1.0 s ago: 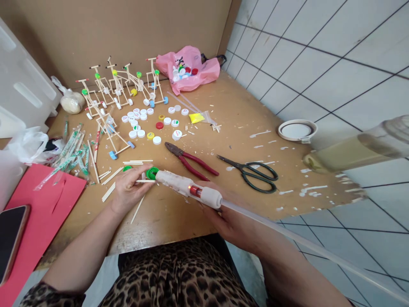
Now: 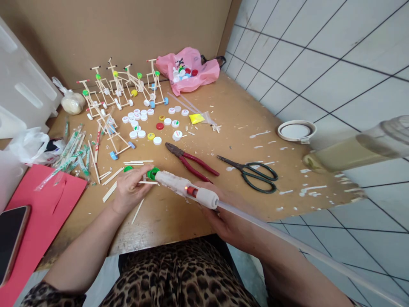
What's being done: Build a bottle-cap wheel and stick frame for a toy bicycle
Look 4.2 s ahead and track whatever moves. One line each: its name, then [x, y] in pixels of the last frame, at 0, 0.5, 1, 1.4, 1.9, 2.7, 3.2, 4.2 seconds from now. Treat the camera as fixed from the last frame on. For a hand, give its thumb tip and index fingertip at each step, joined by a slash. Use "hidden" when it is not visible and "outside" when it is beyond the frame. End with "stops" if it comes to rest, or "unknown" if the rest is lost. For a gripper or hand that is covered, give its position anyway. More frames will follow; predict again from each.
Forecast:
short wooden stick: [148, 182] [148, 182] [145, 181] [147, 182] [142, 180] [145, 178] [141, 168] [157, 170]
green bottle cap: [153, 174] [152, 173] [151, 172] [151, 173] [152, 172] [155, 172] [150, 167] [162, 169]
white hot glue gun: [190, 190] [187, 189] [189, 186] [188, 188] [240, 147] [231, 137] [227, 138] [227, 138]
left hand: [157, 177]/[156, 168] [154, 176]/[155, 168] [154, 177]/[152, 166] [155, 177]/[155, 167] [157, 178]/[153, 165] [161, 179]/[155, 165] [146, 167]/[150, 176] [157, 167]/[155, 178]
right hand: [201, 199]/[182, 190] [197, 200]/[174, 188] [196, 198]/[184, 195] [199, 197]/[181, 192] [221, 164]/[228, 167] [229, 148]/[234, 143] [146, 176]/[146, 162] [166, 168]/[157, 165]

